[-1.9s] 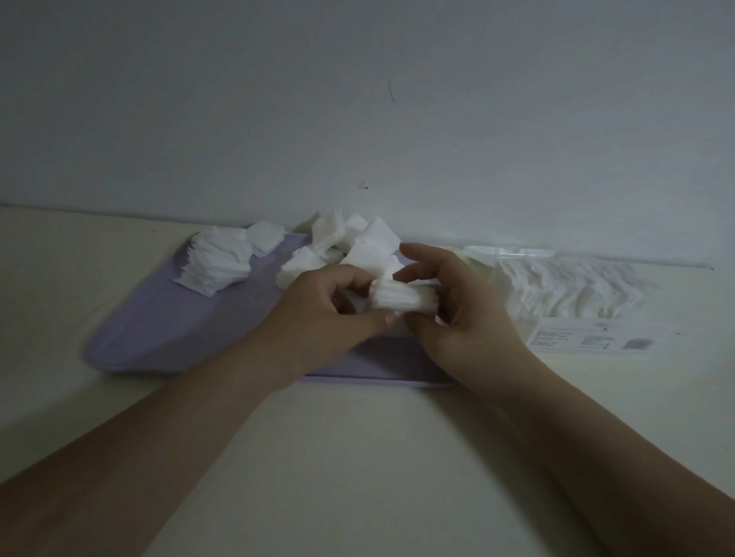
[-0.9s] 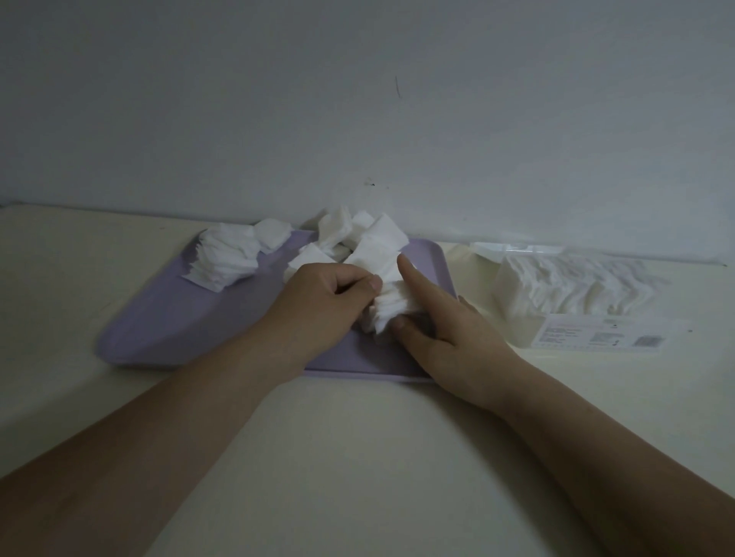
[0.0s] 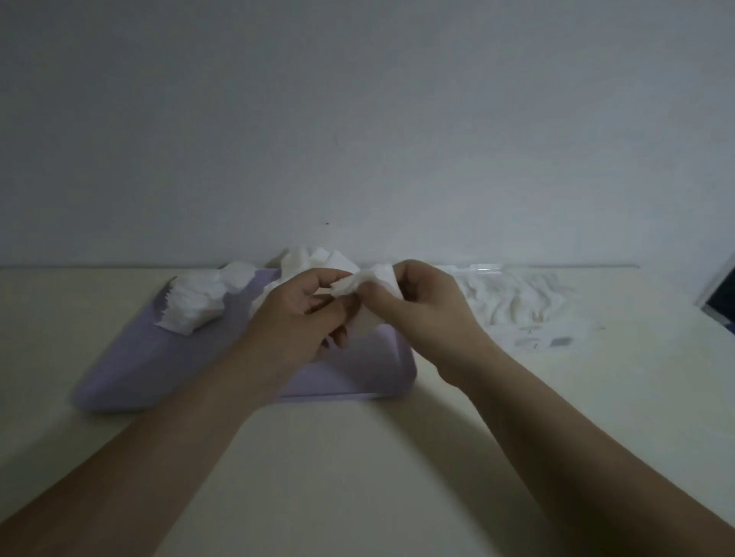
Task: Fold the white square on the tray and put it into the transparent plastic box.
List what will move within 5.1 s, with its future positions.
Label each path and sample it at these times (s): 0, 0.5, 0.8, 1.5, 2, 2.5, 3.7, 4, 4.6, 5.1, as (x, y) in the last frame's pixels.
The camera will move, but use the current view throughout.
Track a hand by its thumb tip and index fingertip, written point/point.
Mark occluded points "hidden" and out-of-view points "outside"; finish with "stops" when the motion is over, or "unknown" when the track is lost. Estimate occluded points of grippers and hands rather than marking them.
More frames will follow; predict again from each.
stack of white cotton squares: (370, 284) (491, 283) (498, 297) hidden hidden hidden hidden hidden hidden hidden
stack of white cotton squares: (264, 299) (264, 299) (264, 299) (264, 299) (264, 299) (264, 299) (289, 318) (333, 341) (337, 340) (339, 332)
left hand: (354, 297)/(358, 287) (461, 302)/(461, 290) (478, 314)/(478, 309) (477, 318)/(477, 315) (478, 317)/(466, 308) (325, 339)/(333, 339) (290, 328)/(289, 299) (325, 354)/(325, 328) (329, 356)/(318, 320) (338, 358)/(327, 334)
right hand: (364, 288)/(380, 300) (481, 288)/(515, 298) (500, 312)/(514, 300) (473, 318)/(511, 311) (484, 303)/(504, 318) (360, 339)/(357, 322) (350, 296)/(354, 275) (356, 314)/(369, 312) (352, 360)/(343, 335) (356, 352)/(331, 301)

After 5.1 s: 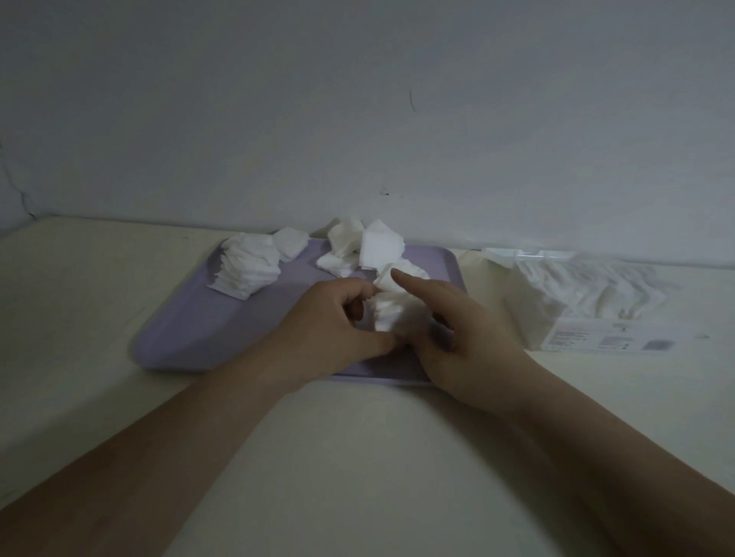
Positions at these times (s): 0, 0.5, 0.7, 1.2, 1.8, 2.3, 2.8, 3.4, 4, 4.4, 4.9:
stack of white cotton squares: (399, 312) (398, 313) (399, 313) (401, 315) (438, 297) (453, 295) (422, 311) (414, 313) (444, 289) (464, 284) (463, 285)
left hand: (401, 340)/(387, 313) (400, 332)/(392, 304) (400, 332)/(395, 302) (398, 329)/(403, 299) (388, 283)/(378, 292) (393, 291)/(379, 287) (396, 320)/(404, 306) (405, 327)/(393, 288) (385, 316)/(393, 287) (415, 270)/(386, 291) (388, 287)/(383, 272)
right hand: (420, 335)/(397, 277) (436, 339)/(413, 286) (432, 344)/(413, 271) (401, 334)/(403, 284) (438, 311)/(446, 267) (458, 297)/(473, 254) (435, 309)/(441, 279) (423, 329)/(421, 291) (453, 305)/(465, 259) (474, 297)/(485, 261) (473, 294)/(483, 265)

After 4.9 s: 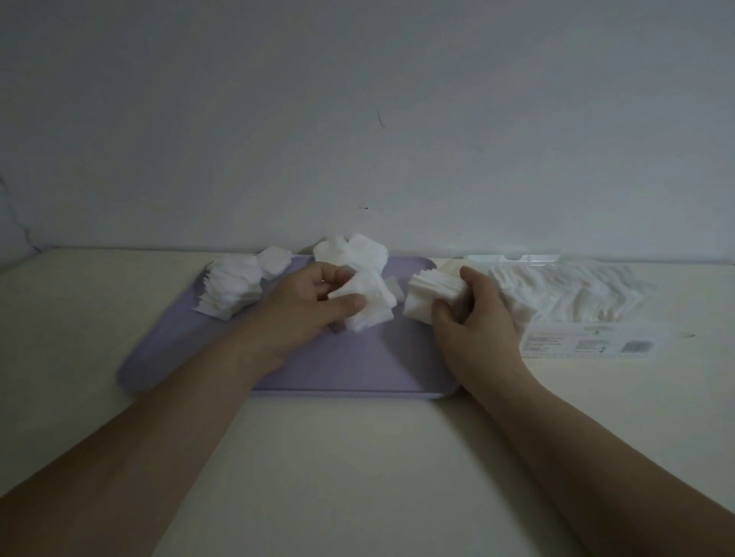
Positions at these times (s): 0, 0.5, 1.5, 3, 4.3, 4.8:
stack of white cotton squares: (434, 295) (408, 309) (412, 299) (387, 307) (610, 276) (580, 300)
small bunch of white cotton squares: (366, 300) (377, 309) (363, 290) (388, 307) (601, 276) (573, 300)
left hand: (360, 301)/(355, 286) (365, 307)/(367, 291) (355, 291)/(354, 274) (387, 338)/(387, 310) (549, 316)/(556, 325) (547, 328)/(558, 328)
right hand: (445, 303)/(454, 273) (399, 320)/(398, 301) (413, 316)/(421, 278) (410, 336)/(408, 272) (598, 280)/(607, 264) (583, 311)/(574, 282)

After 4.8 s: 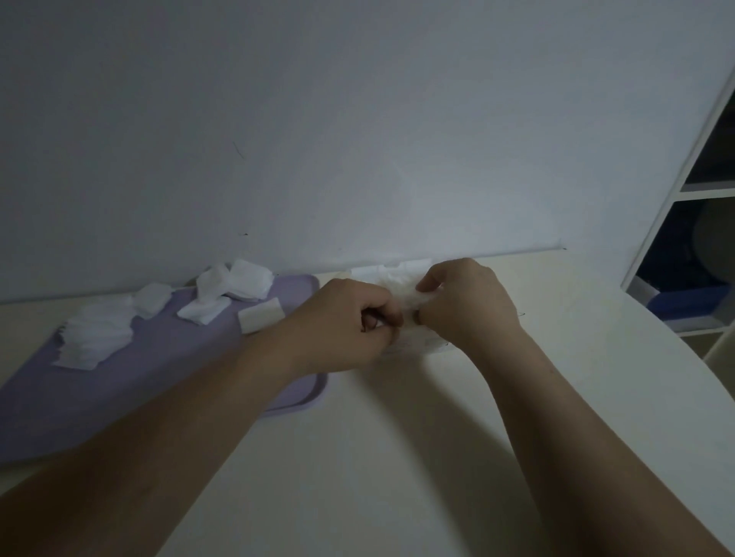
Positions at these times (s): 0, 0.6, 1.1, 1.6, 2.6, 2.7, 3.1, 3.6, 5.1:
stack of white cotton squares: (249, 279) (249, 279) (249, 279) (249, 279) (225, 315) (230, 315) (246, 308) (185, 301) (239, 357)
stack of white cotton squares: (214, 281) (214, 281) (214, 281) (214, 281) (246, 304) stops
large fanned pile of white cotton squares: (95, 332) (95, 332) (95, 332) (95, 332) (107, 351) (98, 358) (103, 355) stops
white cotton square: (152, 300) (152, 300) (152, 300) (162, 308) (187, 326) (180, 325) hidden hidden (173, 327)
white cotton square: (261, 315) (261, 315) (261, 315) (261, 315) (261, 315) (261, 315) (264, 334) (265, 312) (235, 357)
left hand: (390, 330)/(397, 329) (386, 321)/(380, 309) (379, 322)/(375, 315) (177, 329)/(182, 321) (176, 365)/(199, 334) (184, 345)/(191, 303) (235, 333)/(234, 327) (194, 316)/(204, 308) (243, 358)/(236, 343)
right hand: (425, 309)/(418, 285) (403, 303)/(413, 319) (407, 291)/(420, 318) (237, 305)/(239, 274) (227, 301)/(220, 282) (251, 282)/(239, 271) (253, 349)/(275, 335) (283, 317)/(281, 316) (251, 350)/(251, 348)

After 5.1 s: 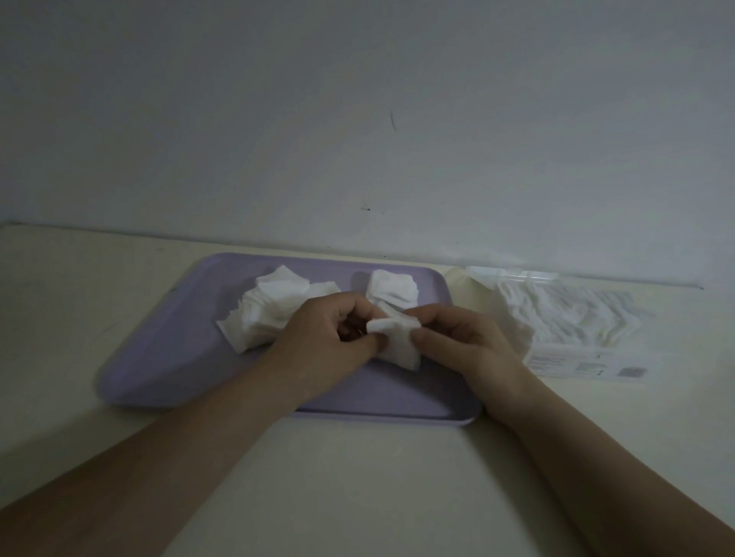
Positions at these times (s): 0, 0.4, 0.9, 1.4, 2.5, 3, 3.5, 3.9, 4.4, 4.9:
stack of white cotton squares: (396, 339) (394, 329) (389, 334) (419, 315) (397, 339) (394, 338) (386, 335) (431, 286) (644, 302) hidden
thin bunch of white cotton squares: hidden hidden hidden (368, 329) (391, 349) (394, 340) (388, 336) (443, 288) (679, 305) hidden
white cotton square: (396, 339) (395, 329) (389, 334) (419, 316) (397, 341) (394, 339) (387, 336) (441, 288) (667, 304) hidden
left hand: (384, 339)/(387, 323) (388, 343)/(375, 335) (386, 331)/(388, 333) (366, 319)/(343, 344) (388, 347)/(381, 332) (392, 353)/(382, 337) (386, 348)/(384, 337) (416, 301)/(419, 288) (560, 324)/(567, 312) (569, 336)/(577, 335)
right hand: (408, 334)/(400, 330) (422, 335)/(400, 295) (410, 350)/(396, 297) (420, 329)/(428, 316) (410, 343)/(400, 334) (407, 356)/(395, 311) (407, 346)/(386, 303) (435, 296)/(435, 305) (632, 301)/(651, 316) (623, 338)/(618, 332)

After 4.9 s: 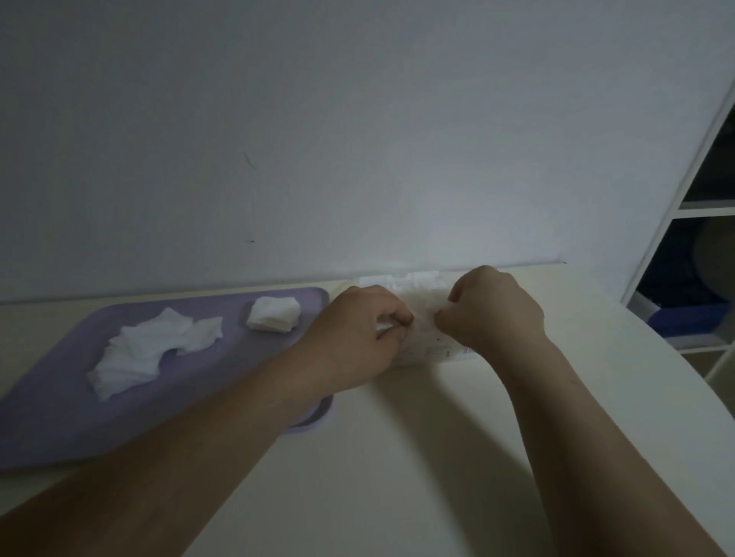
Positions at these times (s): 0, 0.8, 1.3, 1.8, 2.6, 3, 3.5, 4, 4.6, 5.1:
stack of white cotton squares: (273, 314) (273, 314) (284, 312) (266, 351) (265, 331) (284, 339) (275, 345) (273, 345) (271, 339) (267, 351)
left hand: (402, 327)/(413, 324) (382, 327)/(390, 319) (275, 338)/(272, 309) (250, 348)/(248, 335) (245, 359)/(251, 348) (234, 365)/(256, 324) (241, 331)/(248, 336) (242, 354)/(244, 341) (256, 357)/(256, 343) (245, 333)/(255, 342)
right hand: (457, 319)/(457, 314) (424, 290)/(448, 319) (281, 369)/(273, 349) (267, 336)/(287, 350) (256, 344)/(259, 324) (287, 355)/(278, 332) (270, 352)/(265, 338) (280, 344)/(264, 328) (275, 347)/(261, 314) (280, 348)/(255, 317)

